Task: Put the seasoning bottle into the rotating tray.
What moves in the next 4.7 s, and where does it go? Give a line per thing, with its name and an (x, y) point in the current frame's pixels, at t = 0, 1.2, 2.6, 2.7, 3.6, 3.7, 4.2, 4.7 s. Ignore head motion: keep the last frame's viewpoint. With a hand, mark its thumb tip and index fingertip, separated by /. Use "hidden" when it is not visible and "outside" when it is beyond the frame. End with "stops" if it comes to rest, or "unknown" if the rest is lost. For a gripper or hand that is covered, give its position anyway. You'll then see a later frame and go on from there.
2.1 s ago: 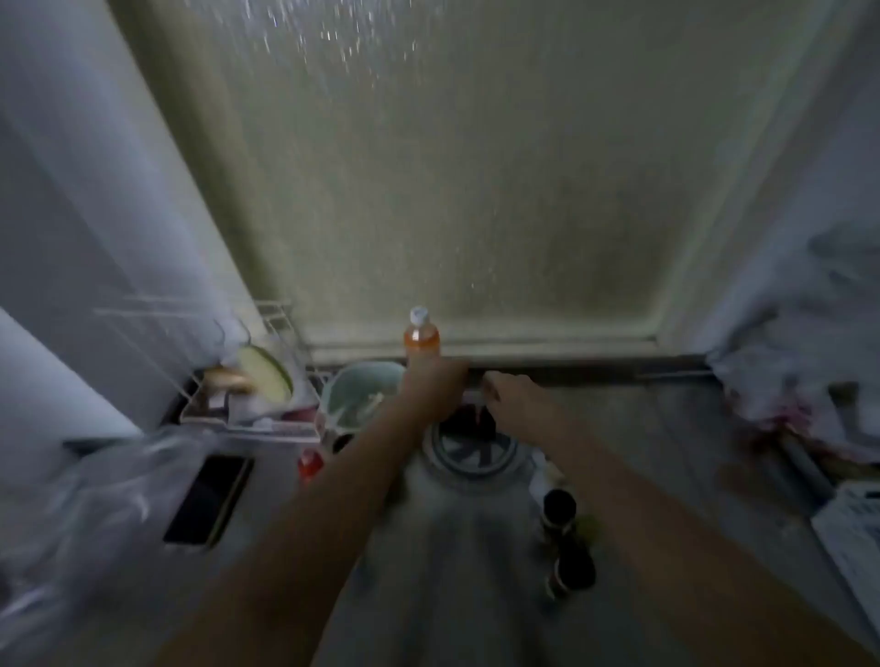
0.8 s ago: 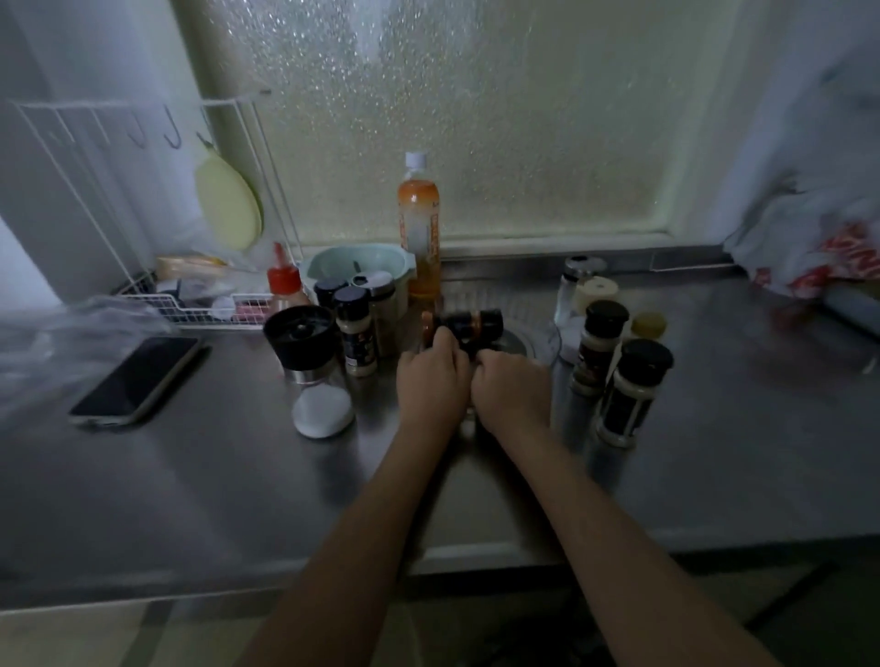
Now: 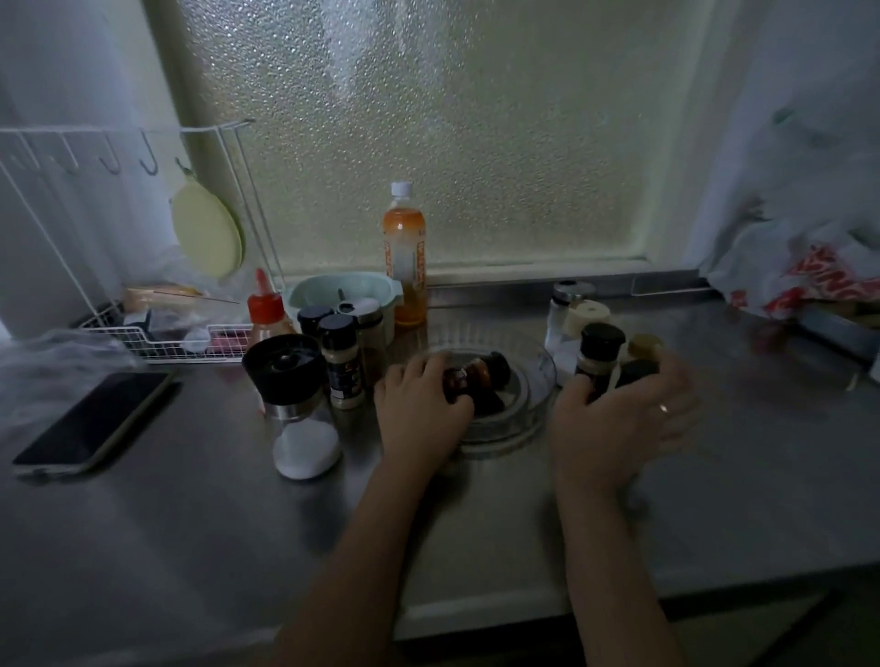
clear round rotating tray: (484, 389) (484, 389) (484, 389) (484, 389) (479, 400) (484, 408) (482, 430) (479, 425)
black-capped orange spice jar: (474, 377) (470, 355) (397, 385) stops
black-capped beige spice jar with dark label: (630, 399) (494, 373) (431, 404) stops
black-capped pale spice jar with red-black label: (597, 358) (597, 358) (590, 360) (589, 360) (547, 361) (551, 361) (512, 403) (512, 403)
glass salt grinder with black top: (294, 407) (294, 407) (294, 407) (294, 407) (342, 343) (379, 339) (437, 374) (437, 336)
cream-capped salt shaker: (577, 334) (577, 334) (577, 334) (577, 334) (577, 334) (577, 334) (587, 341) (615, 316)
left hand: (463, 395)/(450, 355) (450, 387)/(450, 362) (340, 370)/(309, 315) (336, 368)/(292, 301) (391, 322)/(320, 294) (432, 326)/(374, 293) (405, 337)/(408, 330) (377, 408)/(355, 389)
right hand: (589, 379)/(658, 353) (482, 355)/(515, 304) (562, 365)/(604, 363) (571, 363)/(602, 368) (550, 390)/(562, 351) (561, 394)/(567, 358) (595, 361)/(613, 348) (578, 327)/(619, 316)

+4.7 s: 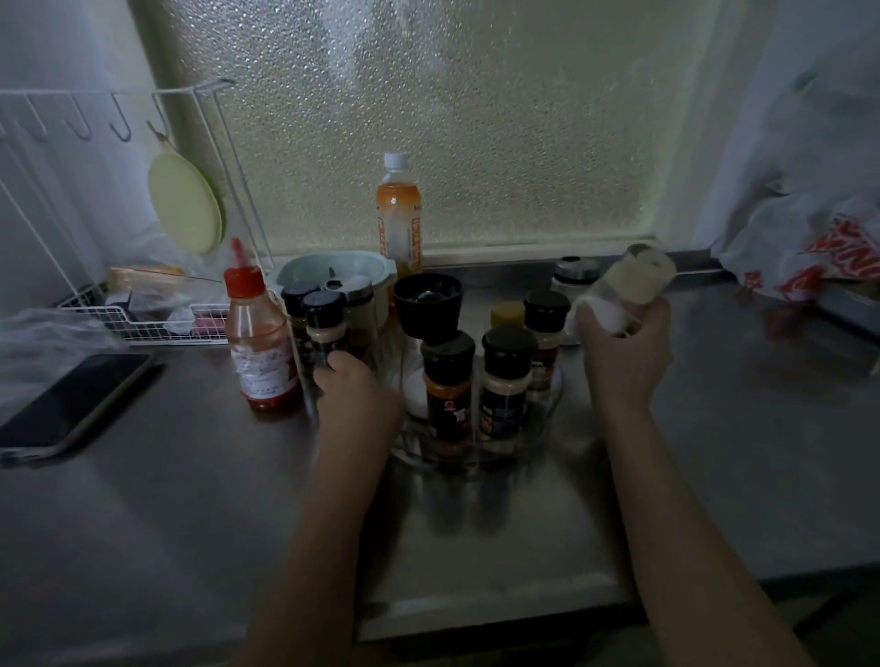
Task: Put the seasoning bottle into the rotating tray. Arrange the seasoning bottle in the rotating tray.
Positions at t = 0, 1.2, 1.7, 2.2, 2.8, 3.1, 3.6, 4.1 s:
cream-capped salt shaker: (622, 293) (519, 347) stops
steel-lidded clear glass shaker: (573, 285) (565, 287) (545, 279) (504, 299) stops
red-nozzled sauce squeeze bottle: (260, 341) (260, 341) (253, 316) (255, 302) (383, 299) (396, 281) stops
black-capped beige spice jar with dark label: (325, 334) (325, 334) (325, 334) (325, 334) (325, 334) (318, 327) (309, 317) (340, 303)
left hand: (366, 391)/(343, 371) (389, 346)/(391, 328) (275, 323)/(240, 300) (291, 300)/(221, 283) (410, 328)/(391, 290) (375, 308)/(361, 280) (340, 329)/(315, 312) (365, 307)/(346, 288)
right hand: (582, 305)/(626, 293) (554, 314)/(585, 297) (538, 291)/(544, 278) (555, 277)/(510, 300) (536, 291)/(507, 305) stops

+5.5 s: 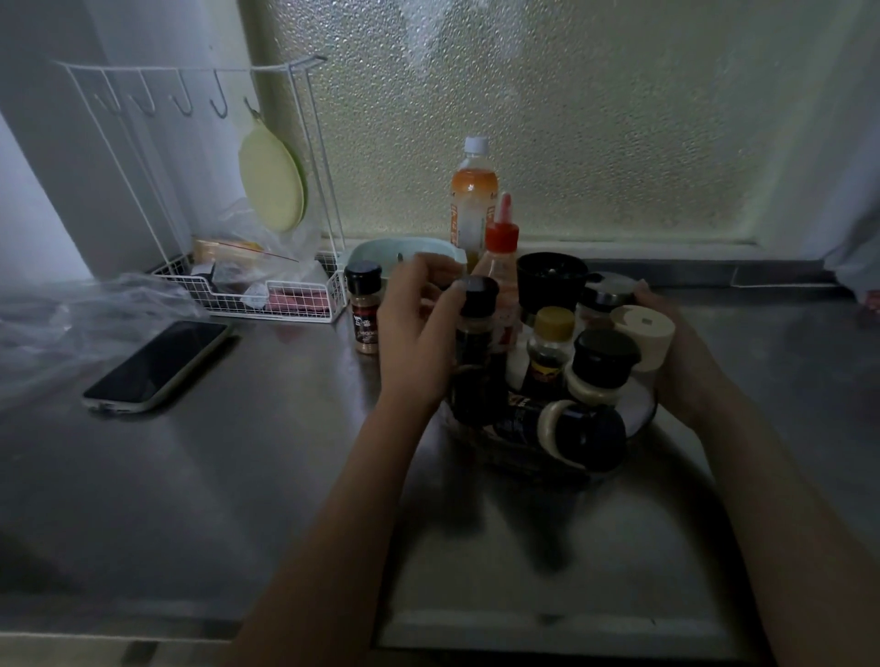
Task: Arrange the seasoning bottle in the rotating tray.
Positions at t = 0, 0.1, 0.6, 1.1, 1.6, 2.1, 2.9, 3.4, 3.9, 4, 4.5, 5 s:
black-capped orange spice jar: (476, 395) (476, 395) (476, 395) (476, 395) (510, 414) (463, 356) (481, 371) (481, 371) (481, 371) (481, 371) (481, 371) (564, 435)
black-capped beige spice jar with dark label: (557, 429) (557, 429) (557, 429) (557, 429) (592, 432) (503, 381) (460, 351) stops
black-capped beige spice jar with dark label: (474, 323) (484, 323) (478, 323) (483, 299) stops
black-capped brown spice jar with red label: (366, 308) (366, 308) (366, 308) (366, 308) (366, 308) (366, 308) (337, 288) (310, 257) (428, 301) (437, 304) (449, 338) (429, 308)
steel-lidded glass shaker of brown powder: (409, 300) (409, 300) (409, 300) (409, 300) (409, 300) (409, 300) (419, 318) (396, 239) (570, 202) (593, 200) (577, 292) (579, 292)
left hand: (464, 285)/(468, 282) (495, 297)/(501, 307) (462, 296)/(460, 271) (453, 363)/(482, 353) (501, 442)/(509, 383) (480, 375)/(460, 323) (398, 321)/(371, 309) (380, 277)/(359, 274) (456, 340)/(458, 308) (463, 345)/(466, 313) (467, 361)/(465, 288) (570, 456)/(570, 385)
right hand: (629, 281)/(591, 301) (626, 284)/(591, 303) (647, 270)/(619, 261) (526, 455)/(557, 396) (581, 437)/(603, 406) (479, 331)/(492, 312) (400, 299)/(409, 264) (379, 236)/(402, 199) (563, 153)/(596, 134) (601, 154)/(629, 135) (566, 251)/(582, 221) (575, 253)/(589, 219)

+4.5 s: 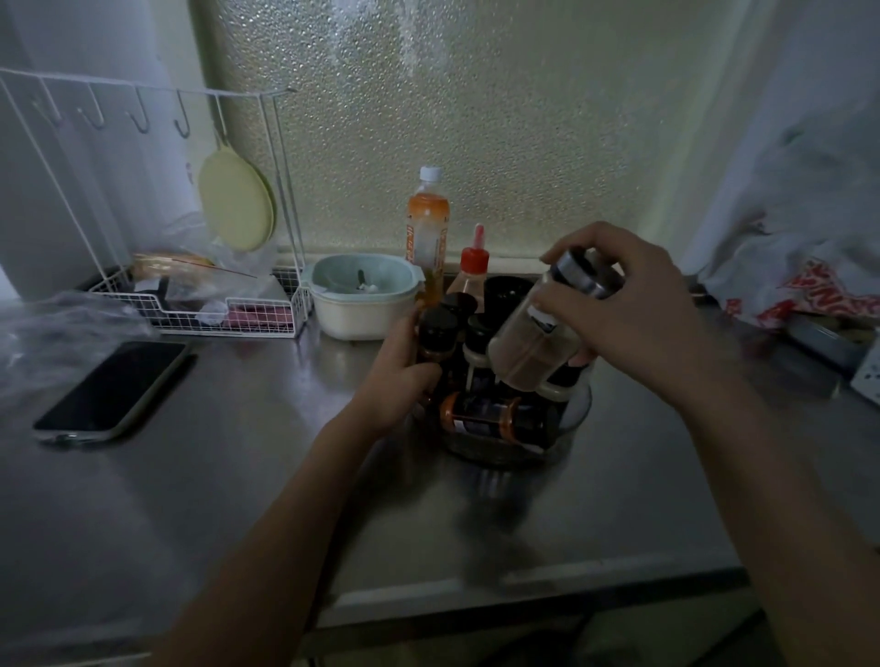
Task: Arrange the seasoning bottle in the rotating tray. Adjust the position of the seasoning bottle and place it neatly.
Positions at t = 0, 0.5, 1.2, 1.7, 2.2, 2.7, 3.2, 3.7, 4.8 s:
black-capped orange spice jar: (498, 418) (523, 426) (454, 363) (448, 381) (539, 351) stops
glass salt grinder with black top: (505, 301) (505, 301) (505, 301) (505, 301) (505, 301) (505, 301) (505, 301) (505, 301) (453, 281)
cream-capped salt shaker: (578, 337) (578, 337) (578, 337) (578, 337) (578, 337) (578, 337) (581, 303) (562, 295) (562, 295)
red-nozzled sauce squeeze bottle: (470, 275) (470, 275) (470, 275) (470, 275) (470, 275) (470, 275) (470, 275) (454, 306) (422, 312)
black-capped brown spice jar with red label: (436, 353) (490, 372) stops
steel-lidded glass shaker of brown powder: (550, 320) (550, 320) (519, 363) (500, 393) (548, 392) (548, 392) (548, 392) (564, 386) (560, 220)
left hand: (443, 370)/(435, 307) (534, 443)/(530, 387) (472, 364)/(444, 339) (444, 339)/(423, 318) (397, 309)/(453, 313) (432, 311)/(444, 317) (423, 275)/(466, 288) (477, 305)/(471, 286) (436, 264)/(415, 236)
right hand: (535, 287)/(545, 263) (543, 288)/(549, 260) (491, 367)/(493, 284) (482, 365)/(486, 334) (601, 322)/(577, 334) (574, 310)/(554, 303) (557, 289)/(550, 305) (543, 368)/(550, 333) (567, 194)/(598, 136)

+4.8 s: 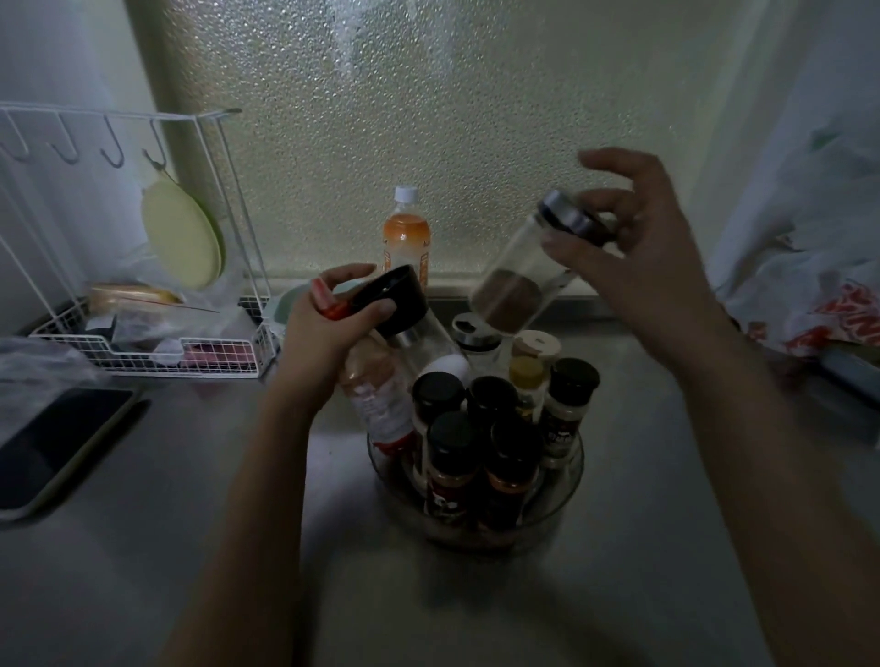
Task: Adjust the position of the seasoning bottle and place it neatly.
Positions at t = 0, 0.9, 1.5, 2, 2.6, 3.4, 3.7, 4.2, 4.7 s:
black-capped pale spice jar with red-black label: (564, 410) (564, 410) (564, 410) (564, 410) (564, 410) (564, 410) (564, 410) (564, 410) (559, 447)
glass salt grinder with black top: (415, 330) (342, 331) (365, 322) (379, 319) (395, 339) (396, 364) (406, 354) (415, 357) (415, 357)
red-nozzled sauce squeeze bottle: (369, 378) (312, 403) (324, 391) (317, 395) (325, 399) (328, 398) (336, 384) (363, 395) (373, 404)
steel-lidded glass shaker of brown powder: (536, 263) (429, 331) hidden hidden hidden hidden (451, 352) stops
left hand: (394, 312)/(375, 275) (276, 291)/(306, 269) (328, 288)/(326, 259) (284, 261)/(308, 245) (299, 268)/(320, 250) (312, 271)/(320, 246) (325, 264)/(323, 237) (390, 291)/(392, 260) (414, 314)/(415, 309)
right hand: (540, 236)/(579, 162) (419, 368)/(392, 305) (372, 330)/(366, 290) (361, 358)/(373, 317) (392, 379)/(387, 326) (377, 385)/(370, 326) (385, 339)/(397, 304) (495, 394)/(485, 350) (520, 392)/(522, 363)

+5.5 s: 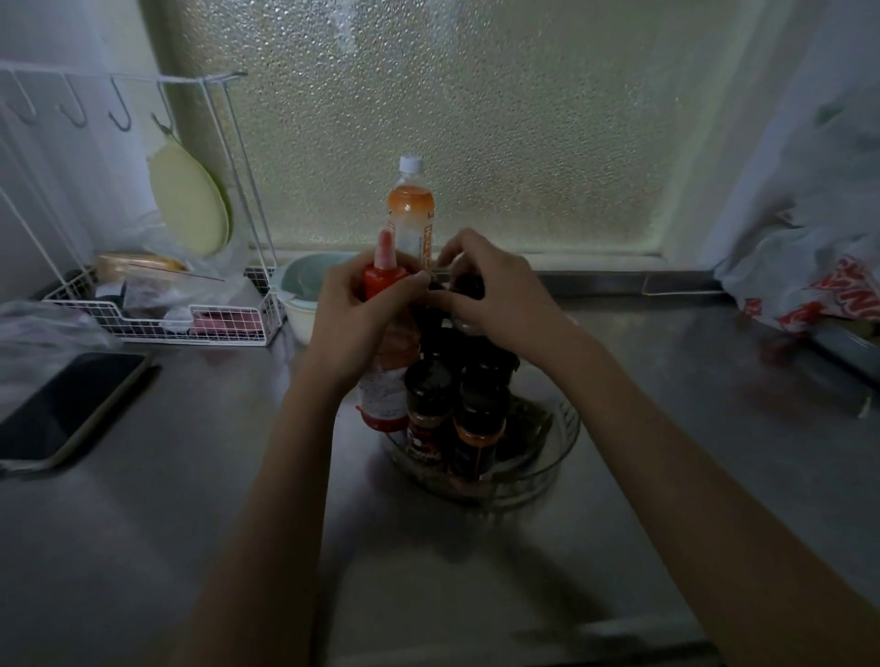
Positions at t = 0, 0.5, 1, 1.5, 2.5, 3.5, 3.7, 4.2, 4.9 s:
black-capped orange spice jar: (477, 429) (477, 429) (477, 429) (477, 429) (477, 429) (477, 429) (477, 429) (477, 429) (498, 377)
black-capped beige spice jar with dark label: (492, 364) (492, 364) (492, 364) (492, 364) (492, 364) (494, 335) (479, 339) (503, 353) hidden
small yellow-capped bottle: (524, 426) (524, 426) (524, 426) (540, 416) (564, 401) (549, 417) stops
black-capped pale spice jar with red-black label: (470, 303) (495, 275) (448, 275) (433, 265) (433, 264) (416, 259) (415, 257) stops
red-nozzled sauce squeeze bottle: (386, 351) (394, 357) (397, 370) (395, 363) (394, 362) (386, 359) stops
left hand: (424, 276)/(427, 275) (450, 278)/(453, 291) (468, 288)/(456, 303) (449, 285)/(445, 292) (449, 282)/(444, 287) (430, 268)/(429, 280) (428, 266)/(425, 278) stops
right hand: (419, 294)/(443, 268) (444, 228)/(481, 204) (406, 188)/(412, 196) (512, 415)/(514, 407) (532, 421)/(551, 390) (448, 318)/(461, 306) (425, 350)/(442, 329) (478, 340)/(499, 320) (459, 364)/(468, 314)

